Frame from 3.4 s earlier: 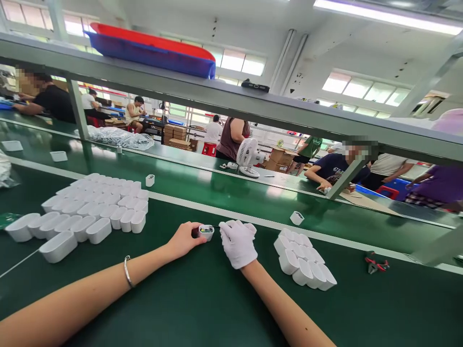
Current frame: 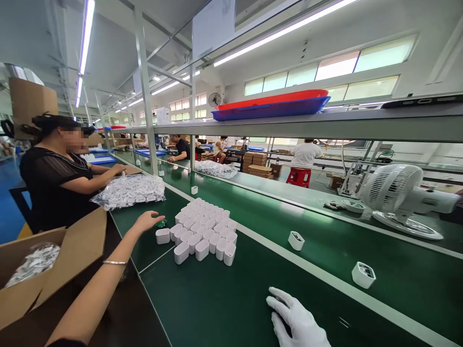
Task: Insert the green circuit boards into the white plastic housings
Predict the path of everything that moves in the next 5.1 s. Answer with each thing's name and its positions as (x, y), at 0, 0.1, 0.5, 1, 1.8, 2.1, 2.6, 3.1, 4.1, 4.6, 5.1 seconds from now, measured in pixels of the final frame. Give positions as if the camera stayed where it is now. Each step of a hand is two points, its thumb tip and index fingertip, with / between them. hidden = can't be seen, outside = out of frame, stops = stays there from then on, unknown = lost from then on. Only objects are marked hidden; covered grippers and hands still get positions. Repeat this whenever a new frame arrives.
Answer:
white plastic housing: (163, 236) (163, 236) (163, 236) (172, 213) outside outside outside outside outside outside outside
green circuit board: (161, 224) (161, 223) (154, 233) (177, 227) outside outside outside outside outside outside outside
left hand: (165, 216)/(159, 218) (167, 221)/(160, 222) (156, 224)/(163, 232) (178, 235)/(178, 221) outside outside outside outside/(338, 320) outside outside outside

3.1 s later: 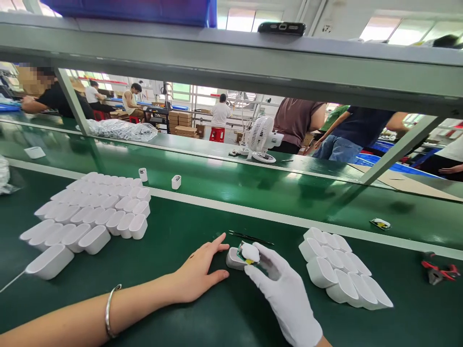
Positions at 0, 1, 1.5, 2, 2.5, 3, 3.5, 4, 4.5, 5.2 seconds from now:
white plastic housing: (235, 258) (219, 271) (218, 274) (223, 284) (229, 285) (229, 288) (224, 282) (223, 279) (220, 273) (221, 273)
green circuit board: (248, 254) (238, 275) (230, 279) (233, 286) (231, 289) (229, 290) (226, 280) (223, 278) (221, 272) (221, 272)
black tweezers: (251, 238) (251, 238) (251, 238) (251, 238) (251, 238) (251, 238) (251, 238) (253, 249) (241, 265) (240, 265)
left hand: (224, 272)/(225, 232) (219, 281)/(227, 254) (212, 274)/(230, 256) (221, 287)/(235, 266) (225, 306)/(237, 262) (227, 305)/(239, 265) (218, 289)/(231, 270) (221, 289)/(228, 257) (219, 284)/(226, 251) (219, 283)/(225, 250)
right hand: (247, 262)/(249, 243) (246, 282)/(239, 258) (238, 281)/(232, 268) (232, 286)/(224, 260) (223, 284)/(226, 273) (220, 282)/(232, 277) (249, 248)/(249, 250) (256, 248)/(249, 248) (254, 261)/(242, 264) (249, 262)/(240, 265)

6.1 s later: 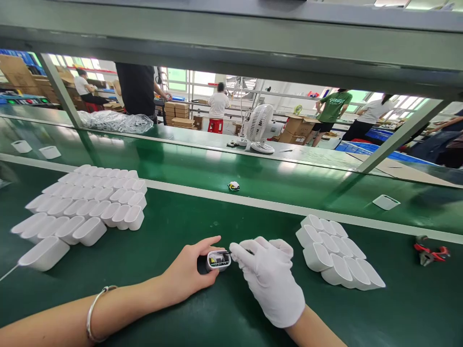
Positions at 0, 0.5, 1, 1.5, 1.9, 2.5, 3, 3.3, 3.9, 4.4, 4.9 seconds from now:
white plastic housing: (218, 260) (218, 261) (217, 263) (207, 271) (266, 230) (226, 182) (195, 169) stops
white plastic housing: (133, 217) (133, 217) (133, 217) (133, 217) (138, 206) (160, 222) (171, 223) (169, 220) (177, 237) (181, 259) (185, 266)
green circuit board: (234, 186) (234, 186) (234, 186) (234, 186) (234, 186) (234, 186) (222, 206) (215, 218) (198, 248) (198, 255) (196, 263)
black tweezers: (234, 253) (236, 252) (248, 243) (254, 247) stops
left hand: (217, 268)/(223, 239) (217, 268)/(223, 239) (214, 271)/(222, 239) (199, 273)/(211, 229) (145, 214)/(147, 196) (158, 219)/(158, 226) (173, 228)/(171, 228) (174, 227)/(171, 213) (180, 255)/(188, 220) (186, 276)/(196, 238) (189, 280)/(196, 247)
right hand: (243, 246)/(237, 252) (241, 247)/(235, 253) (255, 240)/(249, 247) (217, 258)/(209, 267) (264, 218)/(259, 219) (241, 187)/(241, 179) (164, 180)/(165, 169) (171, 178)/(165, 171) (214, 263)/(209, 238) (207, 283)/(209, 249) (202, 287)/(196, 261)

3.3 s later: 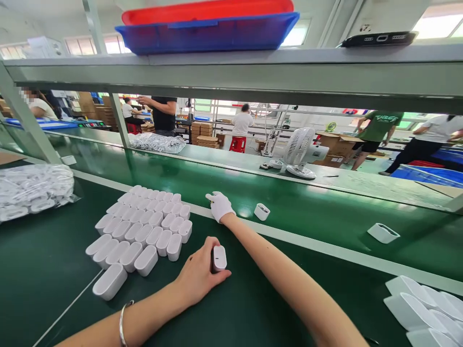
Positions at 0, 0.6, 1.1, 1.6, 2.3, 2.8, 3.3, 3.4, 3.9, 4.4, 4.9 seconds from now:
white plastic housing: (219, 258) (231, 282) (244, 319) (249, 331) outside (275, 344) (274, 344) outside (258, 319) (260, 327) (260, 329)
green circuit board: (276, 271) (283, 316) (303, 319) (293, 324) outside (327, 345) (314, 338) (304, 342) (297, 319) (291, 327) (289, 328)
black tweezers: (337, 321) (337, 321) (337, 321) (337, 321) (337, 321) (337, 321) (337, 321) (337, 321) (314, 309) (291, 322) (294, 323)
left hand: (225, 268)/(220, 249) (234, 308)/(242, 262) outside/(260, 294) outside/(261, 306) outside/(298, 337) outside/(271, 329) outside outside/(276, 329) (243, 331)/(259, 297) (252, 340)/(263, 323) (251, 341)/(261, 326)
right hand: (213, 204)/(205, 196) (279, 330)/(269, 291) outside/(287, 319) outside/(262, 326) outside outside/(270, 324) outside/(271, 340) outside (316, 304)/(312, 301) (321, 324)/(288, 315) (311, 328)/(281, 314)

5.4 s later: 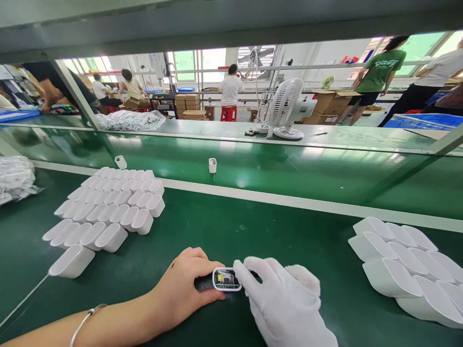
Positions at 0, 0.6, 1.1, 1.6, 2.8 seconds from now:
white plastic housing: (226, 280) (225, 279) (226, 279) (227, 290) (262, 263)
green circuit board: (226, 280) (225, 279) (226, 279) (227, 293) hidden
black tweezers: (250, 273) (250, 273) (265, 265) (274, 262) hidden
left hand: (218, 291)/(228, 281) (220, 290)/(227, 282) (217, 290)/(228, 277) (219, 282)/(229, 278) (209, 285)/(232, 267)
right hand: (258, 267)/(241, 268) (261, 270)/(243, 272) (273, 268)/(257, 269) (235, 291)/(233, 255) (265, 239)/(241, 236)

